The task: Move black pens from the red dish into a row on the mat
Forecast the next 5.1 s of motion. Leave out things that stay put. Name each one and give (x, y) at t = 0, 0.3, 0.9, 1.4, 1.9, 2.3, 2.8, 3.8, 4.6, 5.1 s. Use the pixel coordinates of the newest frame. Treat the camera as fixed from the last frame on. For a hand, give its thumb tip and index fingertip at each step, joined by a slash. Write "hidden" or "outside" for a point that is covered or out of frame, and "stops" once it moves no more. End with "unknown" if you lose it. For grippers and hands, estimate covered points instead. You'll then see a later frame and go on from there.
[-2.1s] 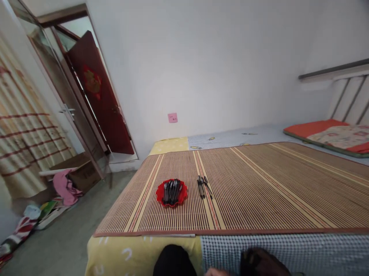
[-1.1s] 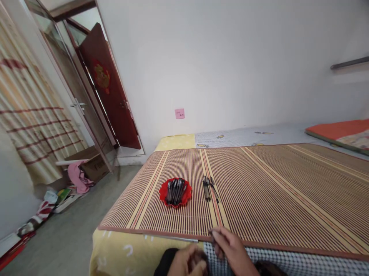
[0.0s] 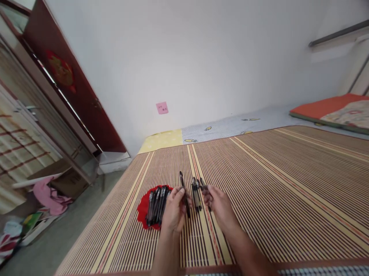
black pen: (184, 195) (199, 198) (206, 211) (200, 204) (202, 204) (204, 203) (207, 205) (202, 209) (205, 216) (204, 215)
left hand: (185, 190)/(183, 192) (202, 195)/(200, 196) (207, 201)/(206, 206) (205, 205)/(199, 208) (206, 206)/(201, 209) (205, 204)/(203, 208) (210, 208)/(206, 215) (206, 209)/(206, 214) (207, 205)/(209, 212) (206, 204)/(206, 211)
right hand: (208, 187)/(204, 192) (208, 189)/(203, 193) (206, 191)/(205, 193) (202, 195)/(201, 198) (203, 194)/(203, 200) (205, 192)/(205, 198) (210, 189)/(211, 194) (204, 194)/(208, 200) stops

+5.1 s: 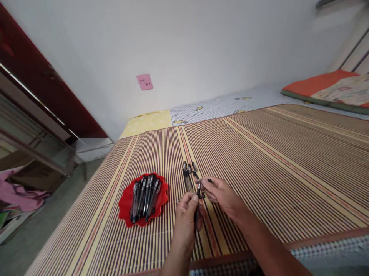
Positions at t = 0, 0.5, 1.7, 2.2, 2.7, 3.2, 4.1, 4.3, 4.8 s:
black pen: (197, 205) (198, 209) (202, 214) (201, 214) (207, 212) (192, 205) (196, 201) (198, 201) (210, 182)
left hand: (199, 194)/(199, 200) (199, 194)/(202, 205) (203, 197)/(206, 206) (203, 196)/(203, 204) (210, 202)/(213, 215) (205, 197)/(201, 201) (195, 192)/(201, 198) (197, 195)/(208, 195) (177, 193)/(178, 188)
right hand: (200, 182)/(200, 187) (198, 185)/(201, 190) (201, 183)/(200, 186) (200, 184)/(200, 188) (216, 169)/(218, 171) (209, 174)/(211, 176) (198, 187)/(199, 191) (194, 194)/(194, 198) (205, 168)/(210, 173)

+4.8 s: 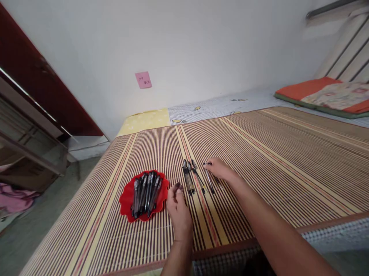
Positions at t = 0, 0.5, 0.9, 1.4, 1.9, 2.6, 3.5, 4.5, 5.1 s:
left hand: (178, 189)/(179, 184) (179, 189)/(181, 186) (180, 190)/(182, 187) (181, 190)/(183, 187) stops
right hand: (205, 166)/(209, 170) (202, 165)/(204, 169) (205, 166)/(207, 172) (208, 167)/(207, 174) (209, 166)/(206, 164) (207, 170)/(202, 161) stops

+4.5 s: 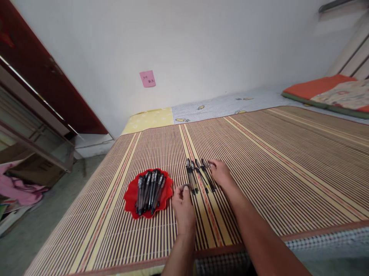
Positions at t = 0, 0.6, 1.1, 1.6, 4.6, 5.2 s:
black pen: (159, 192) (159, 192) (159, 192) (159, 192) (163, 182) (203, 193)
left hand: (187, 186)/(189, 187) (186, 185)/(189, 187) (186, 186)/(189, 187) (186, 188)/(188, 187) (168, 189)/(164, 194) (210, 198)/(204, 201)
right hand: (212, 164)/(207, 161) (212, 164)/(207, 161) (212, 164)/(208, 161) (212, 162)/(208, 162) (197, 198)/(192, 212) (203, 184)/(208, 192)

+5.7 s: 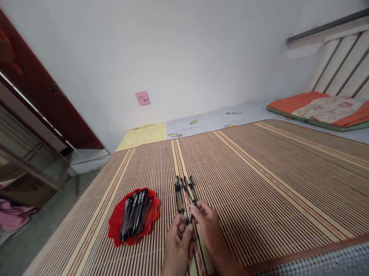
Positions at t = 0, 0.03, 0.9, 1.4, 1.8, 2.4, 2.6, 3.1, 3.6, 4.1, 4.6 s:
black pen: (190, 219) (191, 220) (184, 223) (185, 223) (185, 224) (185, 237) (185, 238) (187, 239) (182, 226) (183, 232) (185, 224)
left hand: (197, 225)/(193, 229) (198, 227)/(194, 230) (188, 224)/(186, 226) (188, 223)/(185, 227) (188, 223)/(185, 228) (185, 220)/(189, 230) (187, 222)/(189, 230) (189, 224)/(192, 238) (189, 224)/(187, 227) (184, 221)/(188, 225) (184, 224)/(190, 220)
right hand: (195, 200)/(198, 212) (197, 198)/(200, 209) (185, 209)/(187, 214) (186, 210)/(187, 215) (186, 210)/(185, 215) (185, 210)/(184, 216) (186, 209)/(184, 213) (193, 200)/(192, 202) (204, 192)/(204, 192) (196, 197)/(194, 200) (184, 213)/(183, 217)

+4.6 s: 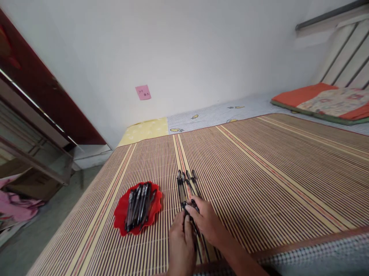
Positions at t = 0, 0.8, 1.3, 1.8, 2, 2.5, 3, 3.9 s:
black pen: (188, 215) (205, 188) stops
left hand: (187, 215)/(192, 212) (171, 211)/(175, 207) (172, 210)/(176, 208) stops
right hand: (187, 205)/(186, 209) (203, 175)/(204, 178) (200, 171)/(202, 173) (209, 175)/(208, 175) (204, 173)/(206, 175) (201, 173)/(202, 174) (206, 174)/(199, 169) (207, 178)/(199, 171)

